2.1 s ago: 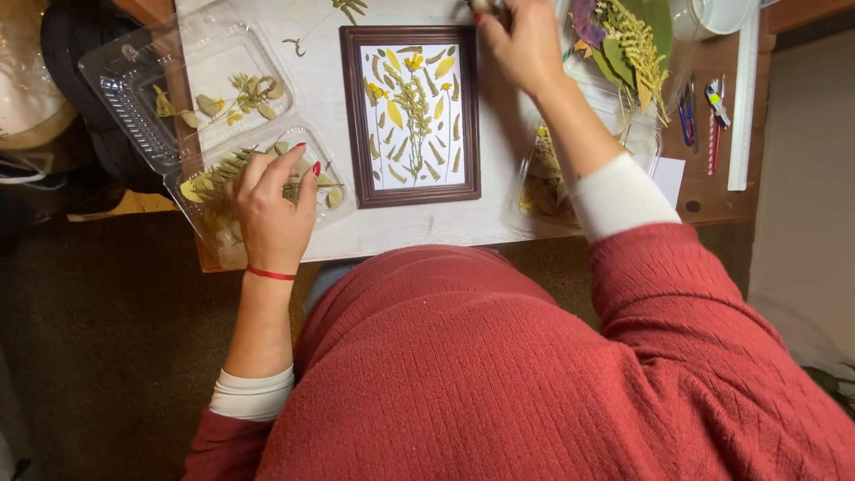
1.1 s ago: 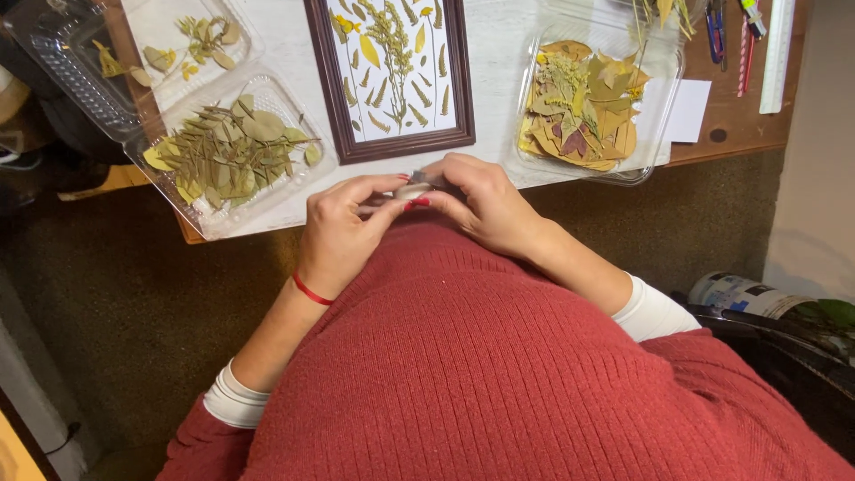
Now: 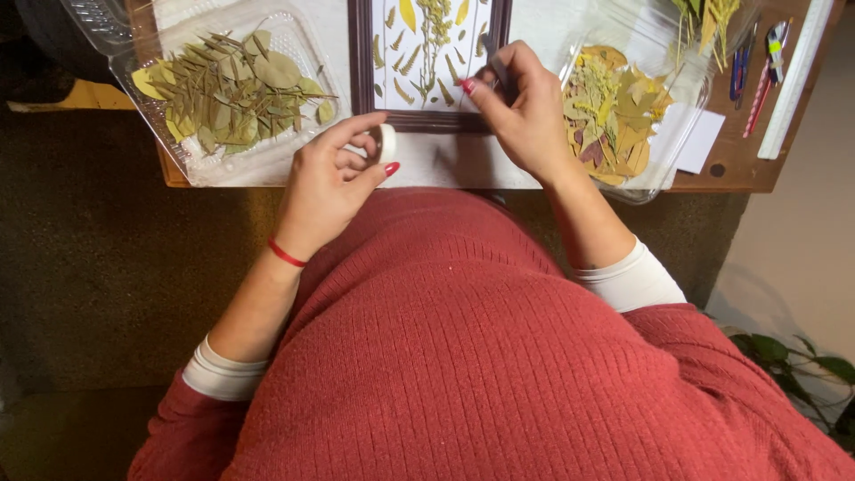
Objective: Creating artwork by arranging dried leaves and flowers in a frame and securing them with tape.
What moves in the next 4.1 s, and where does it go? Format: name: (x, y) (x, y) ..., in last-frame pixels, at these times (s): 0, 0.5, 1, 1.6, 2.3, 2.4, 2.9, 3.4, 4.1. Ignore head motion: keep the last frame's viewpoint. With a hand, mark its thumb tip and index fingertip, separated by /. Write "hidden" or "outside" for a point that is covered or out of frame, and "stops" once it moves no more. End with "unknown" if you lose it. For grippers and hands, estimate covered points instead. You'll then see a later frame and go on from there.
white tape roll: (386, 143) (362, 148) (350, 148) (346, 155) (348, 156) (346, 158) (346, 159) (341, 160) (335, 160)
metal tweezers: (497, 69) (477, 32) outside (440, 16) (440, 18) (441, 17) (453, 4) (418, 87) (417, 92)
left hand: (389, 170)/(386, 119) (371, 170)/(358, 123) (357, 170)/(345, 122) (358, 176)/(341, 129) (360, 177)/(343, 130) (359, 178)/(342, 130) (357, 179)/(340, 132) (352, 182)/(335, 134) (345, 181)/(328, 133)

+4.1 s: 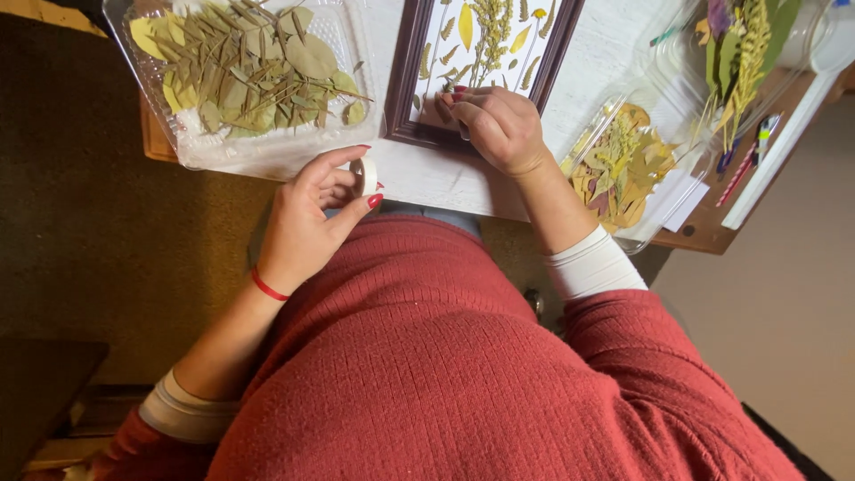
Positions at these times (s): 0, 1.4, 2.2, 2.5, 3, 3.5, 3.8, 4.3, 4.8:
white tape roll: (366, 176) hidden hidden hidden hidden hidden hidden hidden (416, 145)
metal tweezers: (461, 123) (446, 122) (447, 122) (450, 122) (522, 114) (485, 113) (483, 103) (483, 98) (573, 108)
left hand: (372, 200)/(365, 148) (400, 114)/(417, 76) (398, 118)/(416, 82) (399, 117)/(413, 83) (381, 118)/(420, 75) (397, 144)/(426, 95) (394, 153)/(421, 97) (397, 153)/(424, 95) (411, 144)/(423, 88)
right hand: (453, 104)/(459, 107) (449, 127)/(464, 109) (448, 128)/(464, 107) (449, 127)/(466, 106) (501, 116)/(516, 104) (488, 122)/(502, 107) (484, 111)/(501, 97) (486, 107)/(493, 78) (558, 125)/(548, 138)

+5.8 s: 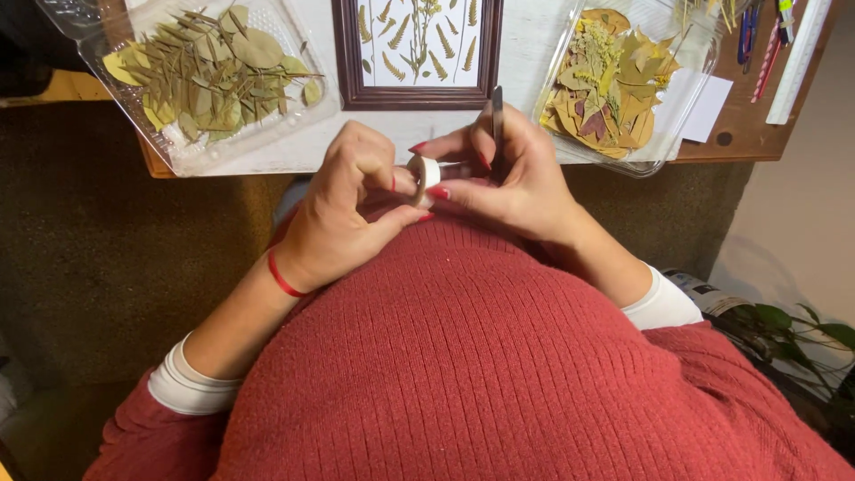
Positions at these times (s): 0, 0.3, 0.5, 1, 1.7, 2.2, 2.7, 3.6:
white tape roll: (423, 180) (428, 208) (422, 215) (417, 227) (424, 222) (418, 176) (403, 192) (411, 215)
metal tweezers: (497, 127) (492, 158) (478, 175) (467, 187) (486, 163) (496, 180) (462, 181) (467, 173)
left hand: (425, 212)/(389, 176) (429, 234)/(400, 202) (427, 240)/(403, 205) (420, 247)/(399, 219) (416, 250)/(396, 203) (408, 177)/(410, 141) (394, 201)/(406, 169) (402, 214)/(417, 186)
right hand: (447, 186)/(498, 157) (458, 196)/(506, 189) (451, 210)/(501, 206) (442, 220)/(489, 216) (443, 209)/(486, 181) (418, 189)/(487, 192) (399, 213)/(465, 205) (431, 214)/(488, 193)

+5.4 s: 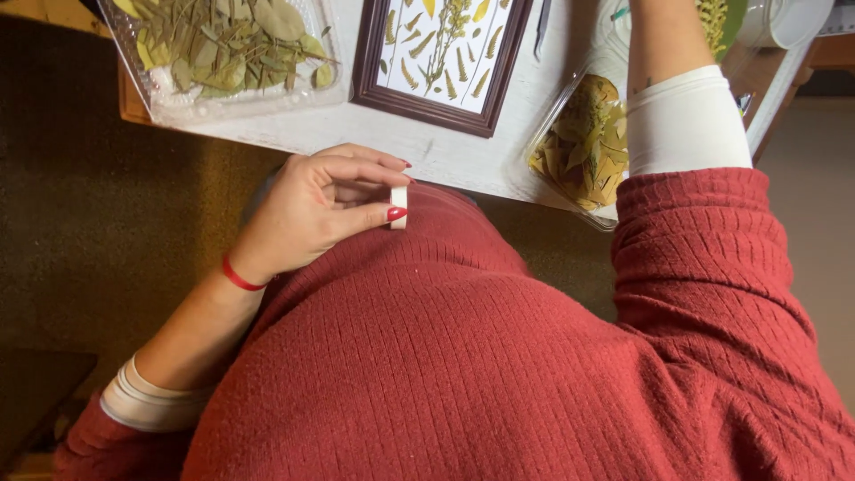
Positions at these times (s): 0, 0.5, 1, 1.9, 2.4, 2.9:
white tape roll: (398, 207) (389, 208) (390, 212) (421, 212) (421, 216) (423, 219)
left hand: (392, 210)/(407, 180) (386, 210)/(400, 181) (389, 219)/(403, 185) (418, 216)/(434, 185) (420, 222)/(436, 189) (420, 222)/(436, 194)

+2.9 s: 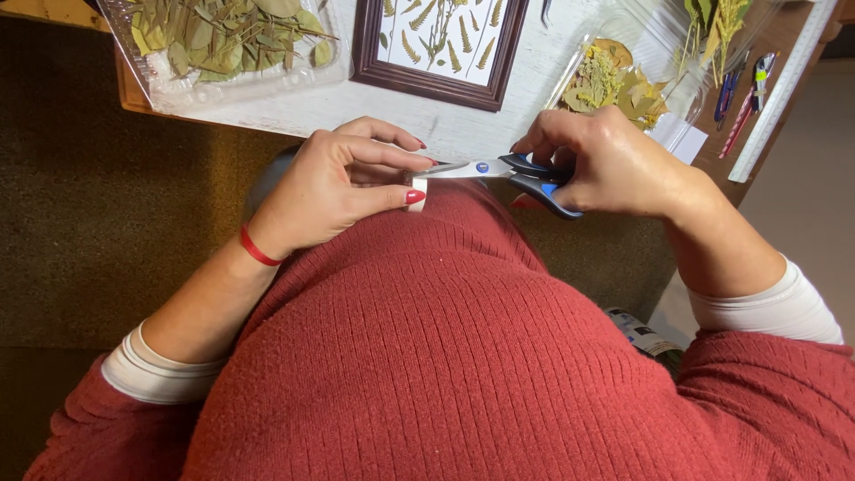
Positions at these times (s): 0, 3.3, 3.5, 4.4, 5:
left hand: (414, 195)/(429, 165) (391, 67)/(426, 49) (418, 65)/(447, 30) (425, 77)/(454, 44) (423, 78)/(450, 45)
right hand: (544, 197)/(522, 149) outside (499, 42)/(483, 46) (481, 51)/(448, 52) (481, 54)/(452, 51)

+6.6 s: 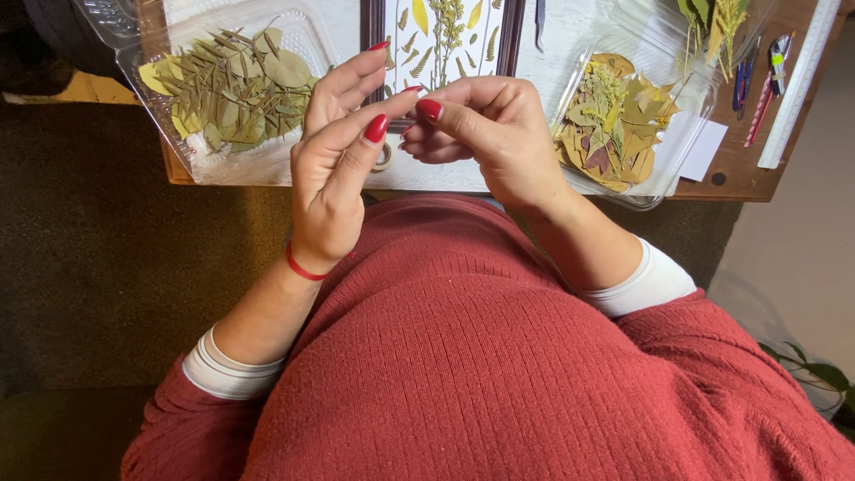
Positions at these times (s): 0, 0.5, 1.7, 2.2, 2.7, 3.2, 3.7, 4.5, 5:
metal tweezers: (540, 23) (540, 23) (540, 23) (540, 23) outside outside outside outside outside
left hand: (374, 129)/(409, 105) (366, 121)/(404, 108) (291, 84)/(341, 66) (257, 78)/(335, 68) (255, 75)/(341, 71) (252, 65)/(346, 61) (390, 153)/(365, 65) (418, 173)/(411, 89) (419, 182)/(412, 97)
right hand: (437, 103)/(417, 111) (442, 103)/(427, 111) (466, 152)/(464, 144) unknown

